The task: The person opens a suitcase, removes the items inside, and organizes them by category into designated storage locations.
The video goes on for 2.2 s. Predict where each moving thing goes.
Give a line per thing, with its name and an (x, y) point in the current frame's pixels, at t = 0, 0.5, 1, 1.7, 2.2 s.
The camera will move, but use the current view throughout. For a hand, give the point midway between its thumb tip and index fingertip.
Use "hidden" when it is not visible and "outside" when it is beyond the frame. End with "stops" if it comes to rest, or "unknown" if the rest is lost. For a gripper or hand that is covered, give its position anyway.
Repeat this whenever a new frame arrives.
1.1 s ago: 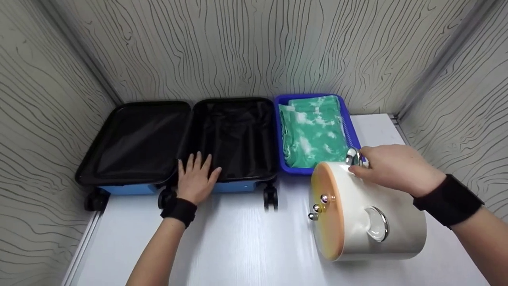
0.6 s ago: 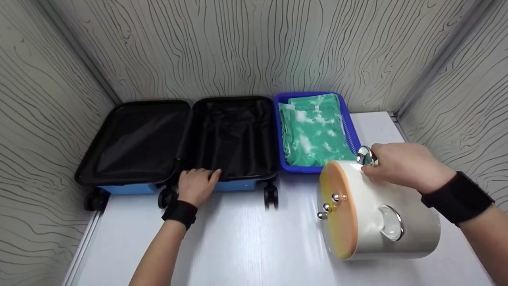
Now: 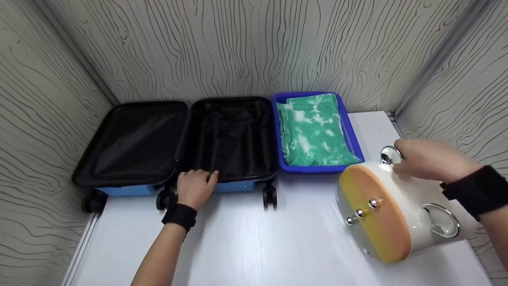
white cosmetic storage box with orange front: (403, 210) (411, 203) (415, 171) (405, 144) (399, 129)
right hand: (404, 172) (418, 165) (422, 150) (414, 130) (404, 114)

